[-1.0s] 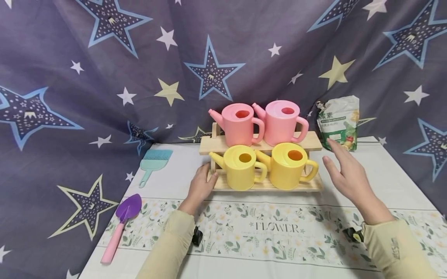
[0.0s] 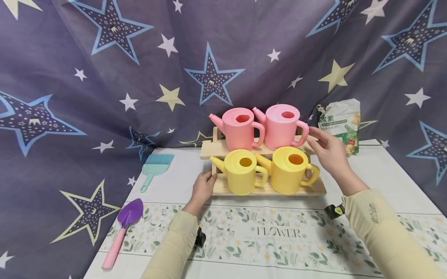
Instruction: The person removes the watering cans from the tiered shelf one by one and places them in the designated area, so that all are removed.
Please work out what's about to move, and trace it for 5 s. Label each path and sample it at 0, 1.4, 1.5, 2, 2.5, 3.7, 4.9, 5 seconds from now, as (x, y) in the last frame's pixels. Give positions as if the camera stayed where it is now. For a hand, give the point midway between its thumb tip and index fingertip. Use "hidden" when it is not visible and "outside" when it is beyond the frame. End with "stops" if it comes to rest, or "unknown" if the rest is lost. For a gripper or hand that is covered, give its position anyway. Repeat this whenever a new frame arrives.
light pink watering can: (281, 127) (288, 122) (291, 122) (310, 118) (335, 122) (352, 146) (330, 157) (329, 157)
right hand: (303, 133) (306, 129) (309, 128) (329, 126) (356, 132) (373, 156) (345, 164) (345, 164)

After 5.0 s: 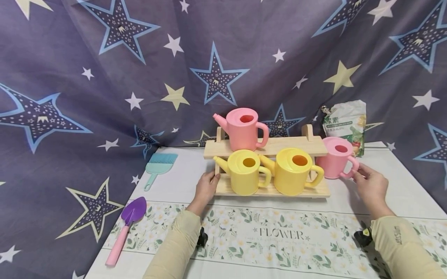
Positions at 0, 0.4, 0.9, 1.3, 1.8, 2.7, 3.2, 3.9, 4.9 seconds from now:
coral pink watering can: (243, 129) (243, 129) (243, 129) (243, 129) (243, 129) (243, 129) (243, 129) (242, 129) (263, 114)
right hand: (350, 166) (350, 168) (352, 169) (359, 159) (334, 148) (277, 139) (264, 133) (258, 134) (282, 124)

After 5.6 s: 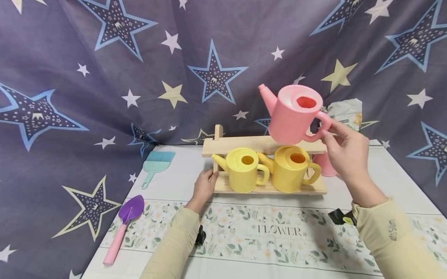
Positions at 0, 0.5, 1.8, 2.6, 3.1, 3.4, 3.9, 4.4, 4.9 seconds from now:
coral pink watering can: (294, 115) (330, 121) (391, 148) (380, 158) (373, 161) stops
right hand: (317, 124) (353, 134) (416, 164) (402, 173) (395, 173) (395, 175) (399, 176) (379, 171) (344, 175)

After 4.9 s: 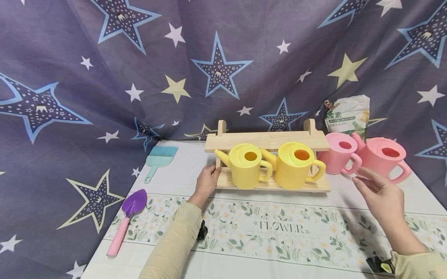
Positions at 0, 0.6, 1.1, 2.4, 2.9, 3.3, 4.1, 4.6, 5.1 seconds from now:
large golden yellow watering can: (293, 166) (293, 166) (293, 166) (295, 167) (301, 168) (308, 167) (325, 170) (338, 172) (355, 175)
right hand: (350, 173) (327, 174) (317, 171) (316, 175) (322, 177) (329, 178) (349, 182) (363, 185) (383, 191)

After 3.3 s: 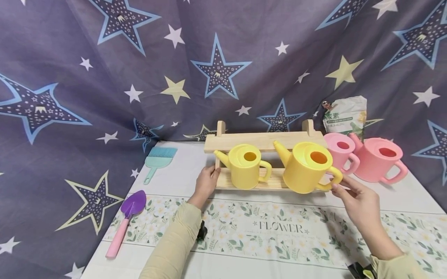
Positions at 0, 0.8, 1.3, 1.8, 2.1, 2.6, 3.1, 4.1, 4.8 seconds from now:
large golden yellow watering can: (307, 167) (323, 170) (336, 172) (353, 174) (360, 177) (361, 185) (356, 187) (353, 185) (353, 185)
right hand: (328, 177) (347, 182) (361, 185) (381, 191) (389, 194) (389, 200) (385, 203) (385, 194) (341, 184)

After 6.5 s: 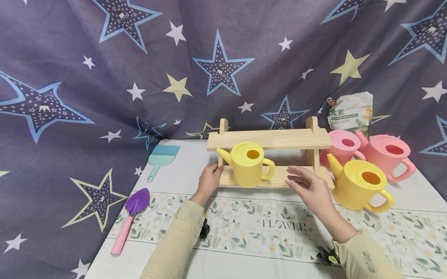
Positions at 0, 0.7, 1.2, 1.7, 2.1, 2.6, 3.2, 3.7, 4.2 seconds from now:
small pale yellow watering can: (248, 164) (248, 164) (248, 165) (247, 166) (251, 169) (259, 171) (273, 173) (288, 174) (301, 174)
right hand: (282, 174) (268, 171) (266, 172) (264, 173) (269, 175) (279, 179) (295, 184) (309, 186) (324, 189)

